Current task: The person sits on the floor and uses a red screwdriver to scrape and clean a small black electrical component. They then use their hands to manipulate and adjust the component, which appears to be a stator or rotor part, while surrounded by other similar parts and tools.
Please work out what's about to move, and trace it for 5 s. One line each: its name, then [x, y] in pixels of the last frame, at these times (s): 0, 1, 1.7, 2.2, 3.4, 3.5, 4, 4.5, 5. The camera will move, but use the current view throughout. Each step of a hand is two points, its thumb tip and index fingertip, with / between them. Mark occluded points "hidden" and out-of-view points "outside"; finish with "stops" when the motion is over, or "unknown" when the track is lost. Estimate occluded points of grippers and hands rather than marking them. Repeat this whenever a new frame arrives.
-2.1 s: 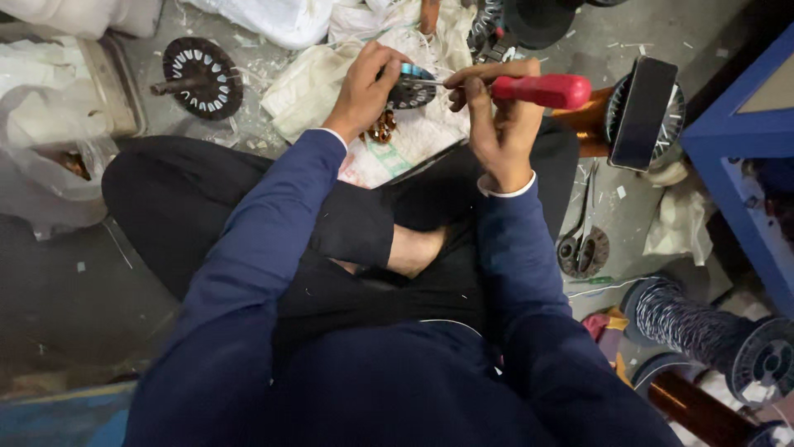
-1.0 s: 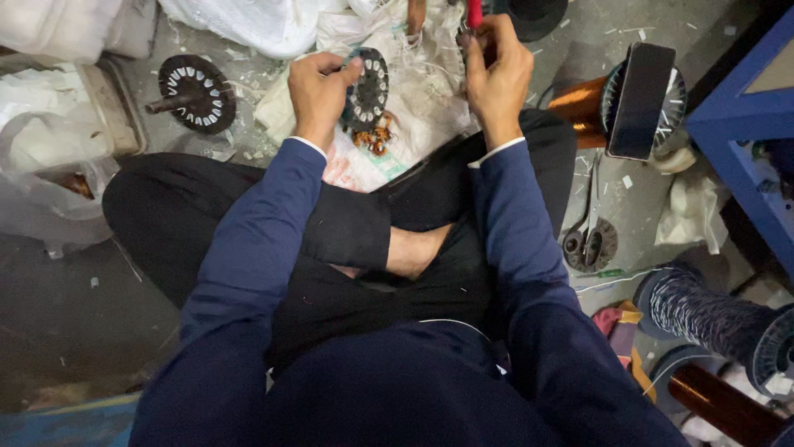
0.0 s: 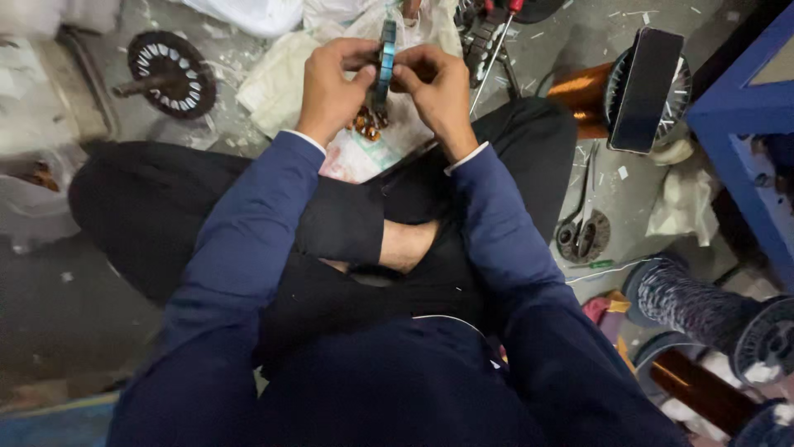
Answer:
black slotted stator core with blue rim: [387, 62] [379, 61] [376, 58] [370, 63] [376, 57] stops
left hand: [370, 68]/[372, 44] [360, 55]/[359, 52] [368, 66]/[363, 61] [356, 72]/[353, 68] [364, 73]/[363, 58] [368, 72]/[370, 57] [368, 68]/[366, 52] [366, 69]/[363, 52] [365, 68]/[363, 37]
right hand: [398, 70]/[398, 63] [387, 79]/[395, 66] [391, 73]/[388, 71] [378, 75]/[382, 75] [382, 74]/[391, 75] [381, 75]/[391, 79] [399, 74]/[408, 63] [386, 79]/[385, 63] [401, 76]/[408, 59]

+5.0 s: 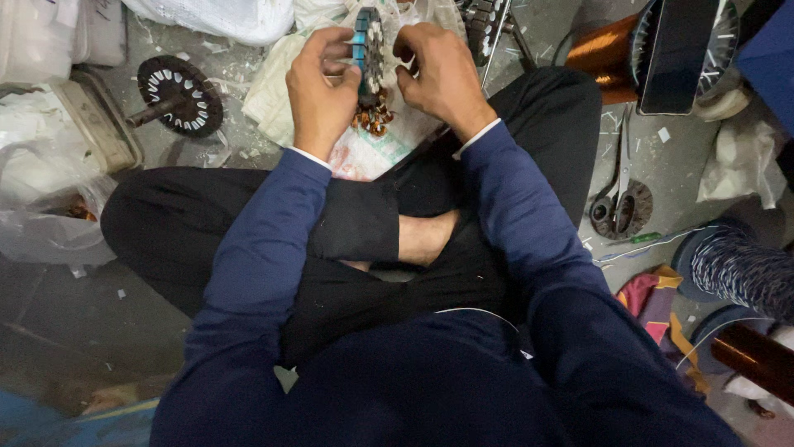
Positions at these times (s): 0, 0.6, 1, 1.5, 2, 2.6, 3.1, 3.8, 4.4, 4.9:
left hand: [356, 68]/[349, 36] [366, 76]/[348, 52] [365, 78]/[351, 57] [372, 73]/[356, 47] [363, 75]/[348, 45] [361, 57]/[354, 44] [359, 70]/[349, 36] [366, 72]/[358, 47] [366, 77]/[357, 48] [361, 76]/[357, 39]
right hand: [395, 70]/[400, 50] [370, 56]/[374, 37] [373, 56]/[380, 47] [385, 53]/[390, 46] [387, 64]/[400, 54] [369, 54]/[379, 42] [392, 55]/[405, 44] [375, 49]/[384, 38] [382, 50]/[394, 46] [379, 51]/[393, 47]

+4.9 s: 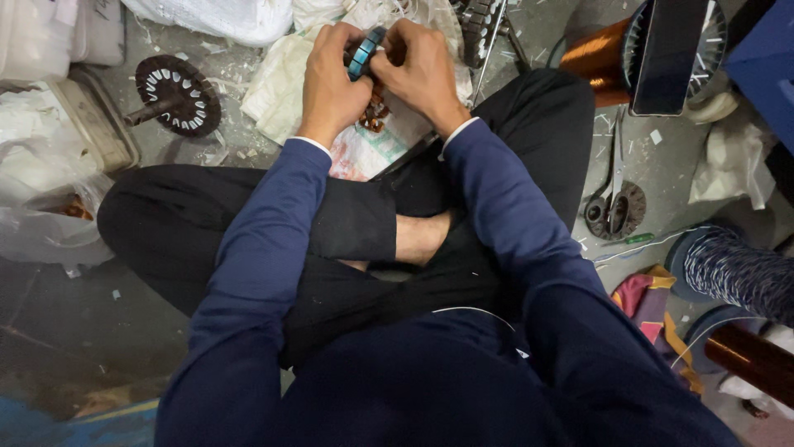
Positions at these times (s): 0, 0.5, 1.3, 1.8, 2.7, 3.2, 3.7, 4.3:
left hand: [362, 76]/[359, 39] [364, 72]/[355, 42] [366, 71]/[358, 36] [354, 51]/[344, 34] [370, 70]/[365, 31] [357, 57]/[340, 29] [359, 62]/[348, 34] [356, 58]/[352, 34]
right hand: [381, 51]/[394, 48] [375, 54]/[391, 47] [378, 52]/[394, 45] [377, 49]/[382, 29] [385, 37]/[393, 35] [422, 62]/[423, 48] [373, 51]/[375, 39] [366, 62]/[373, 44]

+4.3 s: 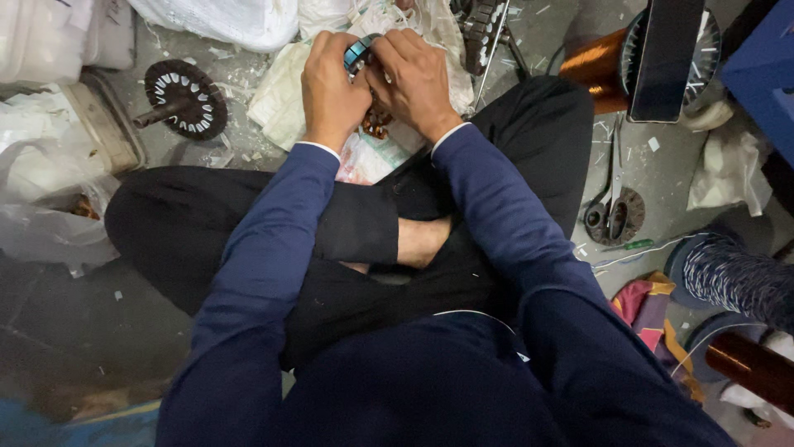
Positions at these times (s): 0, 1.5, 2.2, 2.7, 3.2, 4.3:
black slotted stator core with blue rim: [361, 57] [350, 78] [348, 77] [348, 77] [347, 82] [352, 65]
left hand: [359, 66]/[356, 43] [360, 73]/[344, 47] [354, 68]/[338, 44] [359, 77]/[343, 58] [354, 73]/[336, 52] [355, 76]/[350, 46]
right hand: [370, 70]/[376, 53] [399, 59]/[401, 48] [403, 57]/[404, 44] [368, 71]/[372, 64] [379, 69]/[394, 57] [374, 70]/[375, 48]

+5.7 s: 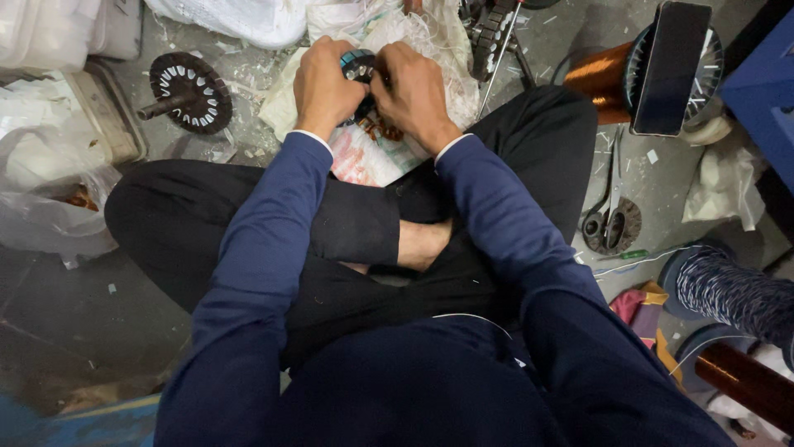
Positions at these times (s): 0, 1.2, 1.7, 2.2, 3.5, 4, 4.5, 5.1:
black slotted stator core with blue rim: [360, 75] [364, 67] [371, 72] [379, 69] [374, 63] [325, 110] [335, 95] [367, 53]
left hand: [364, 83]/[356, 56] [374, 81]/[361, 56] [374, 77]/[356, 48] [386, 88]/[377, 54] [350, 59]/[345, 48] unknown
right hand: [376, 76]/[382, 65] [379, 66]/[387, 63] [406, 69]/[411, 48] [394, 61]/[401, 58] [392, 71]/[387, 47] [332, 97]/[338, 93] [351, 90]/[351, 63] [368, 63]/[376, 56]

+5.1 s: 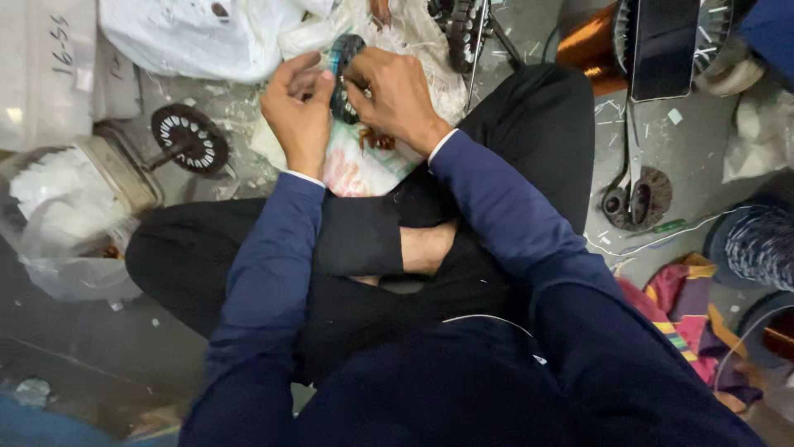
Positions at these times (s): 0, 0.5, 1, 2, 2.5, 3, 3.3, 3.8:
left hand: [328, 75]/[316, 57] [349, 103]/[325, 47] [349, 92]/[324, 45] [341, 88]/[328, 54] [329, 87]/[315, 50] [329, 77]/[314, 51] [333, 76]/[321, 53] [341, 92]/[318, 43]
right hand: [348, 84]/[354, 76] [371, 86]/[371, 49] [356, 86]/[356, 70] [353, 100]/[356, 88] [368, 99]/[363, 69] [358, 106]/[349, 82] [352, 96]/[357, 90] [363, 105]/[358, 82]

